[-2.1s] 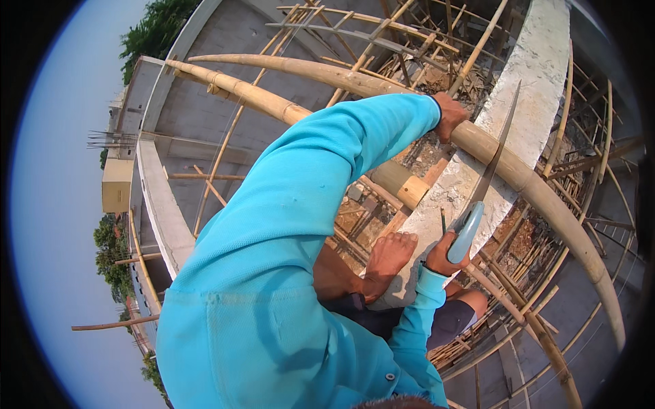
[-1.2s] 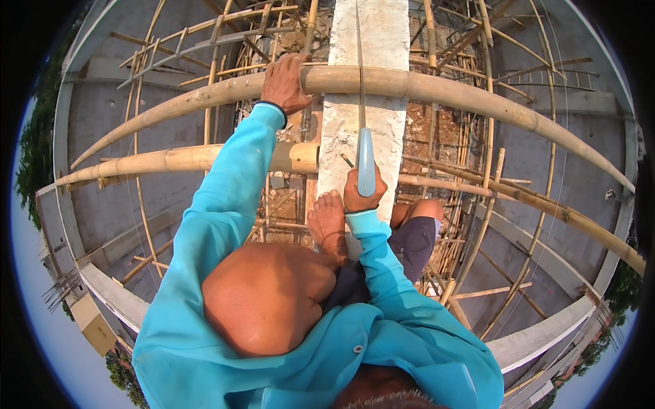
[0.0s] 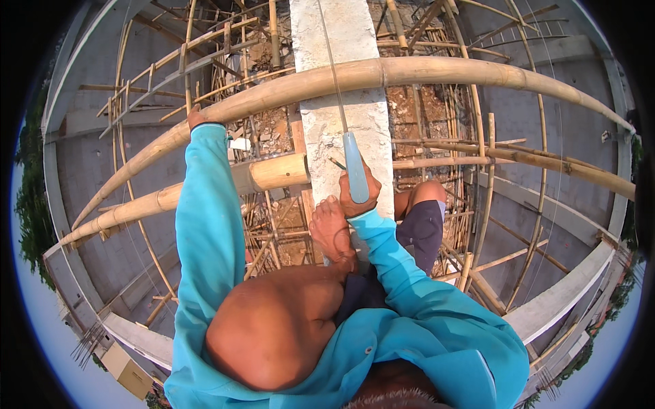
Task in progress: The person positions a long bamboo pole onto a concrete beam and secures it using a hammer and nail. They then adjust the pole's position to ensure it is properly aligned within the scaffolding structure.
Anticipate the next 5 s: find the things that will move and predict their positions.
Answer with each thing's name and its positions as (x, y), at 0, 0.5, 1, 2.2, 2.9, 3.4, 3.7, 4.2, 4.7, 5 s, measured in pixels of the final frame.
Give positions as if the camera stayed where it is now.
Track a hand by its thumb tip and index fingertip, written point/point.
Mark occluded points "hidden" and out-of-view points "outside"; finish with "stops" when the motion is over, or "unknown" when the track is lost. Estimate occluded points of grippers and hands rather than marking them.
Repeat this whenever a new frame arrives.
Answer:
hand saw with blue handle: (343, 118) (343, 111) (349, 116) (353, 133) (349, 121) (351, 119) (344, 96) (360, 162) (350, 108) (359, 142)
left hand: (189, 112)/(195, 109) (181, 120)/(190, 113) (187, 109)/(197, 106) (192, 115)/(192, 108) (200, 108)/(198, 104) (206, 117)/(194, 112) (208, 118)/(195, 110) (208, 122)/(196, 114) (198, 111)/(200, 106) (192, 116)/(199, 113)
right hand: (344, 178)/(356, 151) (344, 168)/(351, 158) (352, 180)/(359, 166) (347, 184)/(365, 152) (348, 174)/(362, 146) (354, 185)/(366, 161) (350, 161)/(356, 150) (365, 212)/(377, 188) (353, 171)/(363, 146) (363, 199)/(375, 176)

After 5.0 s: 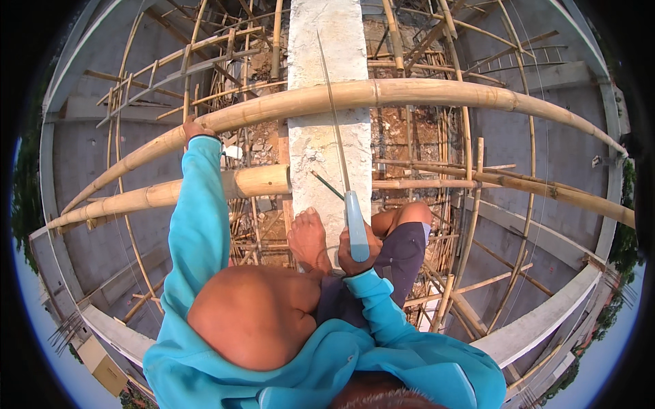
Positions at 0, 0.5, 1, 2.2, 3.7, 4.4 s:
hand saw with blue handle: (342, 158) (336, 115) (338, 161) (336, 166) (338, 161) (330, 130)
long bamboo pole: (407, 91) (405, 88) (406, 87) (397, 87) (412, 89) (426, 89)
right hand: (341, 213)/(354, 192) (333, 186)/(344, 165) (342, 225)/(352, 206) (349, 225)/(359, 206) (340, 223)/(354, 202) (327, 210)/(342, 190)

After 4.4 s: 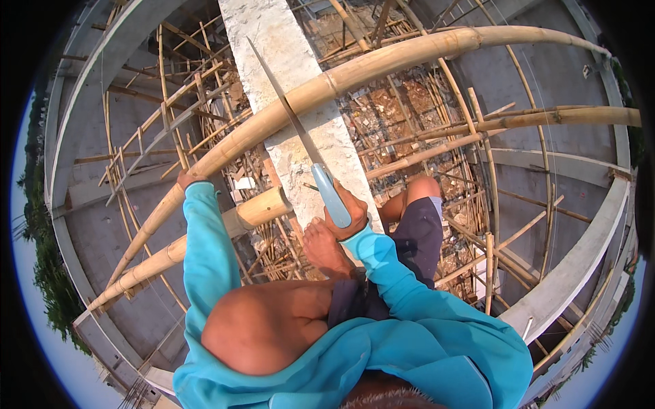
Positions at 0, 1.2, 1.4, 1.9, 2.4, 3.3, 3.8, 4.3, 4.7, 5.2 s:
hand saw with blue handle: (305, 138) (298, 133) (308, 108) (157, 35) outside (371, 52) (411, 49) (437, 73) (425, 85) (265, 40)
long bamboo pole: (389, 59) (460, 47) stops
shorter bamboo piece: hidden (191, 166) (196, 146) (128, 125) (110, 218) (155, 240) hidden hidden hidden hidden
left hand: (187, 170)/(187, 164) (173, 163)/(180, 156) (169, 154)/(174, 152) (123, 165)/(124, 153) (84, 213)/(86, 201) (131, 263)/(132, 274) (131, 277)/(132, 265) (166, 248)/(169, 242) (190, 244)/(197, 241) (251, 175)/(251, 174)
right hand: (330, 215)/(338, 191) (336, 200)/(339, 190) (357, 195)/(358, 187) (277, 118)/(258, 47) (426, 67)/(423, 36) (409, 90)/(412, 71) (443, 90)/(445, 77) (459, 117)/(464, 99) (445, 138)/(451, 116) (297, 99)/(297, 75)

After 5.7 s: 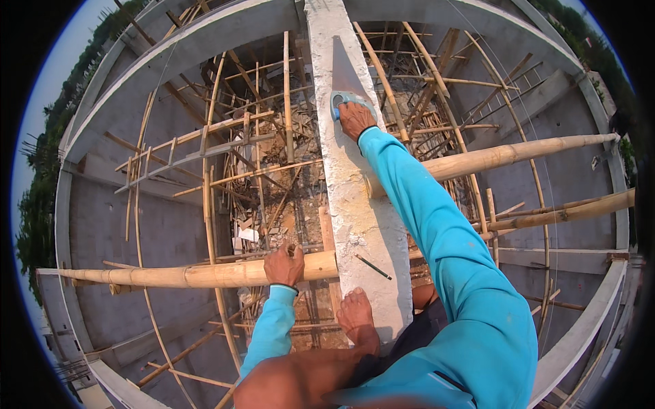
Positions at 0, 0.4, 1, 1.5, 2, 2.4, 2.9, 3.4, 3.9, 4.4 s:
hand saw with blue handle: (346, 84) (342, 96) stops
long bamboo pole: (501, 155) (501, 155) (500, 157) (515, 199) (531, 229) (539, 219) (530, 208) (548, 203) (553, 221) (555, 216)
left hand: (298, 246)/(288, 246) (293, 245)/(285, 244) (283, 236)/(275, 233) (390, 229)/(392, 200) (435, 274)/(435, 258) (426, 257)/(429, 246) (402, 254)/(407, 236) (423, 255)/(425, 234) (430, 259)/(435, 241) (431, 259)/(434, 240)
right hand: (344, 117)/(344, 112) (414, 137)/(437, 134) (426, 143)/(437, 167) (445, 202)/(440, 200) (490, 234)/(479, 229) (525, 234)/(530, 236) (542, 250)/(558, 243) (507, 248)/(517, 236) (496, 253)/(502, 246) (487, 248)/(490, 246)

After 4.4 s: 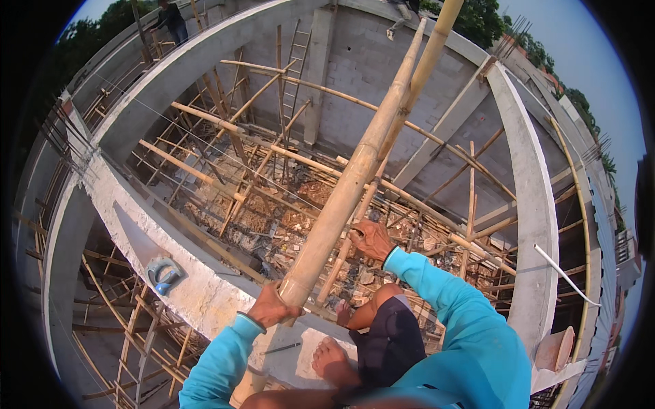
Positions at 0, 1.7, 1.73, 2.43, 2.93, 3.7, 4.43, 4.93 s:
long bamboo pole: (362, 162) (389, 113) (388, 113) (382, 114) (375, 130) (352, 140) (364, 150) (371, 141)
left hand: (302, 312)/(295, 290) (367, 214)/(355, 210) (367, 212)/(356, 210) (343, 227)/(342, 223) (350, 247)/(338, 240) (303, 343)/(285, 320) (323, 359)/(295, 335) (332, 330)/(311, 303)
right hand: (350, 236)/(353, 229) (363, 185)/(361, 187) (362, 185)/(360, 187) (355, 185)/(356, 188) (337, 209)/(340, 211) (347, 192)/(354, 190) (342, 200)/(332, 205) (359, 168)/(342, 175)

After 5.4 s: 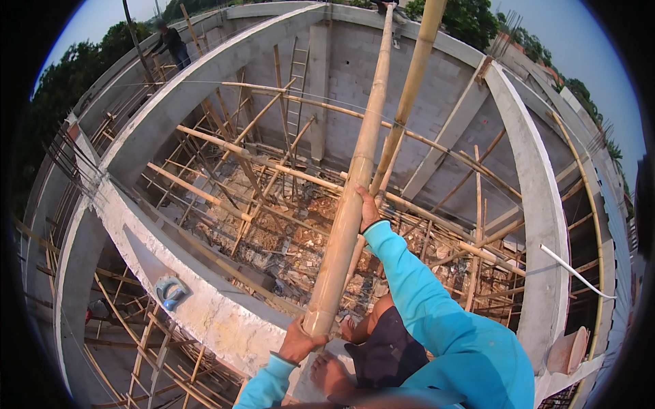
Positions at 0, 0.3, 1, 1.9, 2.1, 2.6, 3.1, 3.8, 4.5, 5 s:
long bamboo pole: (362, 164) (371, 164) (372, 162) (379, 170) (382, 162) (377, 177) (379, 180) (385, 161) (382, 162) (380, 171)
left hand: (332, 338)/(319, 318) (337, 331)/(325, 310) (338, 316)/(322, 295) (332, 311)/(320, 302) (341, 347)/(334, 340) (359, 373)/(355, 363) (355, 367)/(354, 360) stops
right hand: (357, 183)/(345, 189) (368, 181)/(354, 189) (368, 190)/(352, 196) (350, 261)/(339, 263) (351, 259)/(340, 260) (347, 260)/(336, 263) (346, 258)/(336, 260) stops

